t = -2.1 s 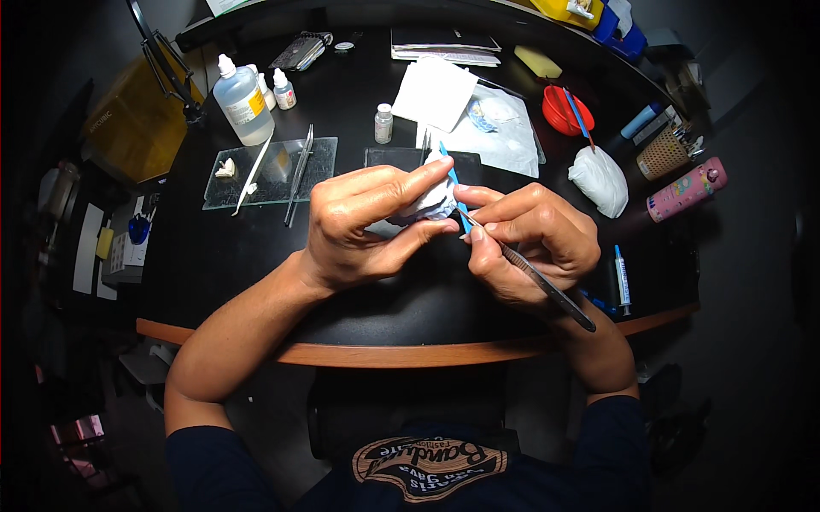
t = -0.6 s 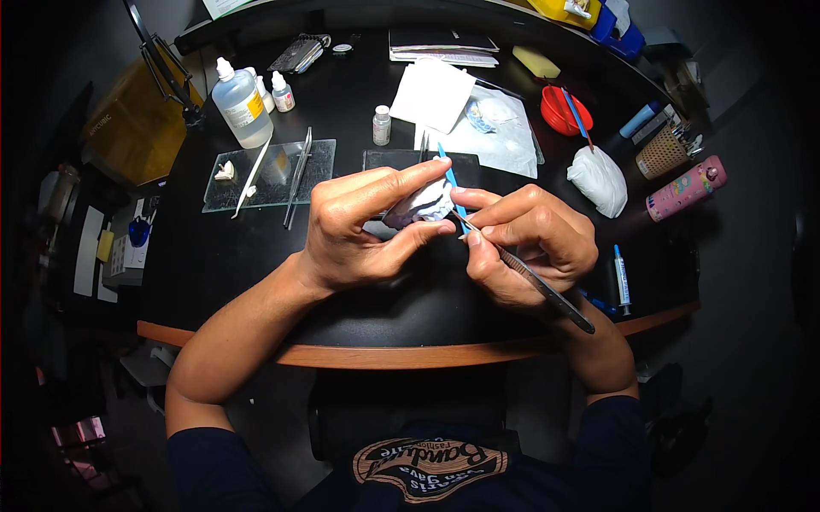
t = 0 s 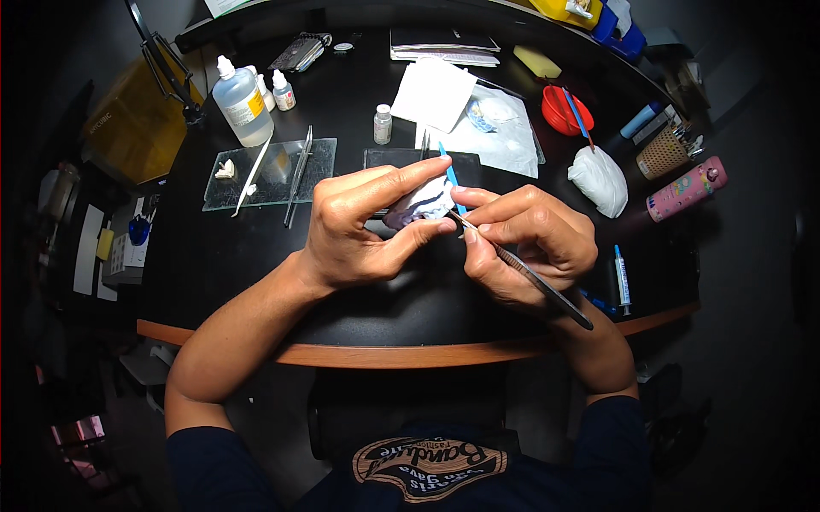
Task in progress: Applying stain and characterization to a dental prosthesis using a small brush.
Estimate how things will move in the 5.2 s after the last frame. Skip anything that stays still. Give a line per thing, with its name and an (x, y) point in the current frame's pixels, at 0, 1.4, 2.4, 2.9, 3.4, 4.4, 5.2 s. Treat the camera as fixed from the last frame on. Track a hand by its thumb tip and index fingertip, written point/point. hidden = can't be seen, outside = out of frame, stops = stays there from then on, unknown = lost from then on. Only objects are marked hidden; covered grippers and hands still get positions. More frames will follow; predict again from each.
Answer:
white dental cast model: (423, 202) (429, 194) (441, 194) (441, 191) (439, 189) (441, 174) (445, 179)
left hand: (435, 225)/(445, 155) (438, 214)/(448, 155) (429, 202)/(449, 161) (424, 206)/(447, 155) (426, 207)/(450, 151) (430, 204)/(440, 133) (431, 209)/(446, 138)
right hand: (467, 228)/(485, 226) (477, 214)/(487, 207) (479, 211)/(491, 209) (478, 215)/(489, 215) (477, 221)/(481, 220) (482, 221)/(493, 218) (474, 230)/(486, 227)

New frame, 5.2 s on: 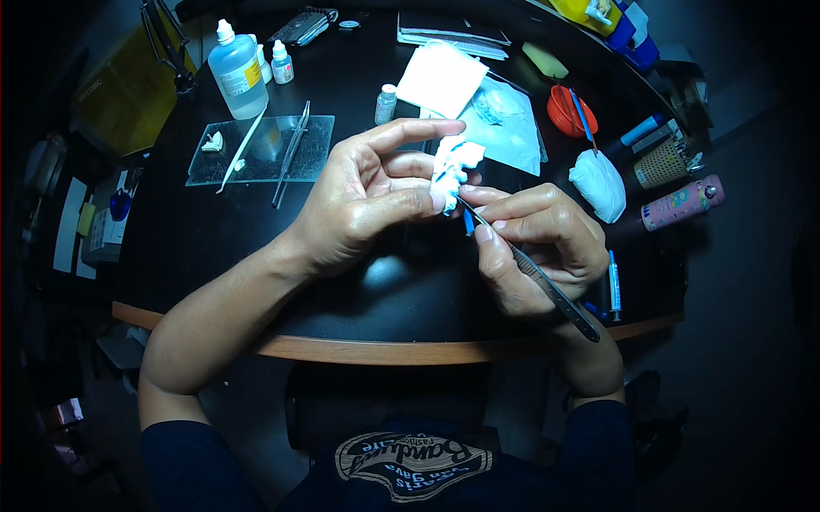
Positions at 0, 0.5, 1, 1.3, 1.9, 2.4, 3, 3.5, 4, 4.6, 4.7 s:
white dental cast model: (454, 168) (456, 156) (448, 164) (445, 168) (438, 185) (450, 180) (453, 175) (461, 174) (463, 170) (456, 172) (455, 171)
metal scalpel: (529, 268) (533, 266) (533, 267) (531, 273) (528, 275) (530, 281) (526, 281) (522, 283) (530, 279) (537, 265) (536, 265)
left hand: (438, 198)/(456, 125) (453, 191)/(458, 111) (437, 199)/(452, 116) (441, 209)/(457, 125) (451, 222)/(459, 150) (457, 222)/(466, 131) (450, 222)/(460, 138) (442, 217)/(462, 149) stops
right hand: (481, 224)/(496, 222) (483, 218)/(498, 219) (484, 220)/(500, 220) (490, 224)/(503, 223) (484, 231)/(502, 228) (484, 233)/(502, 230) (482, 234)/(497, 233) (479, 234)/(493, 233) (488, 232)/(505, 232) (500, 221)/(510, 215) (498, 222)/(508, 216)

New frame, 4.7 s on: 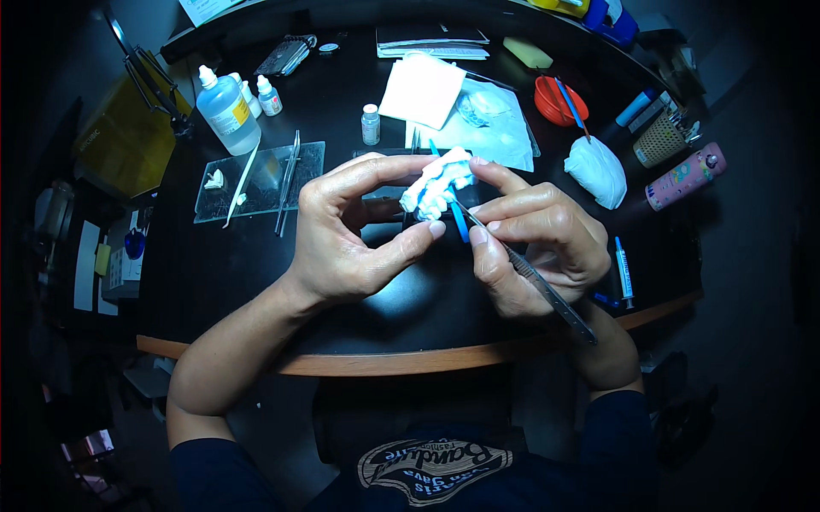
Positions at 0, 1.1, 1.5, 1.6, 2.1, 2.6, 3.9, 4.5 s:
white dental cast model: (437, 183) (438, 189) (436, 191) (437, 190) (437, 191) (435, 189) (421, 199) (418, 198)
right hand: (482, 228)/(488, 221) (474, 229)/(486, 230) (476, 229)/(488, 230) (475, 228)/(486, 227) (478, 231)/(492, 234) (477, 230)/(487, 230) (463, 235)/(481, 235) (464, 235)/(480, 233)

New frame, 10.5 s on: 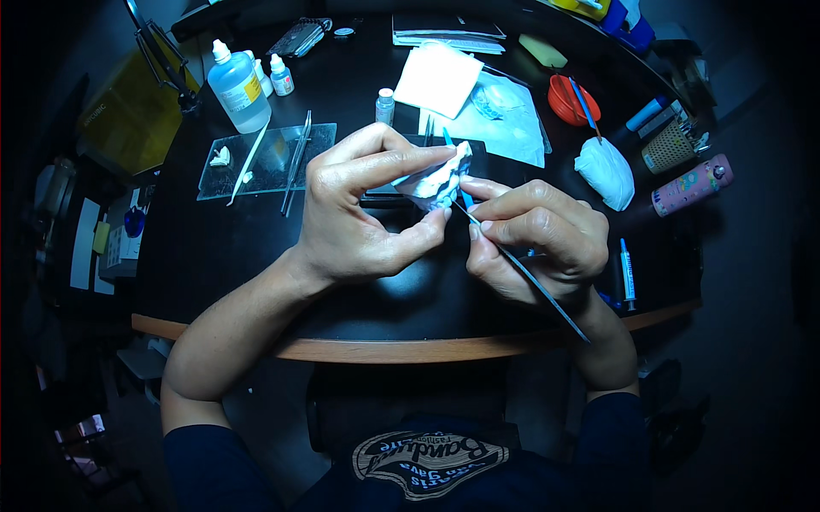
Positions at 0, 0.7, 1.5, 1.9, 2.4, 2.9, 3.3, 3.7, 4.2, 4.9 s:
white dental cast model: (437, 179) (443, 146) (444, 163) (451, 159) (446, 167) (443, 171) (446, 171) (450, 170) (449, 171) (462, 176)
metal scalpel: (523, 271) (616, 156) (522, 192) stops
left hand: (432, 214)/(449, 149) (434, 172)/(442, 119) (414, 139)/(446, 131) (422, 149)/(454, 130) (412, 160)/(455, 134) (409, 164)/(452, 140) (415, 160)/(454, 139) (421, 162)/(456, 140) (426, 163)/(455, 144) (451, 185)/(466, 141)
right hand: (476, 225)/(491, 225) (575, 147)/(572, 165) (534, 210)/(545, 208) (541, 215)/(554, 213) (544, 217)/(550, 207) (541, 217)/(545, 211) stops

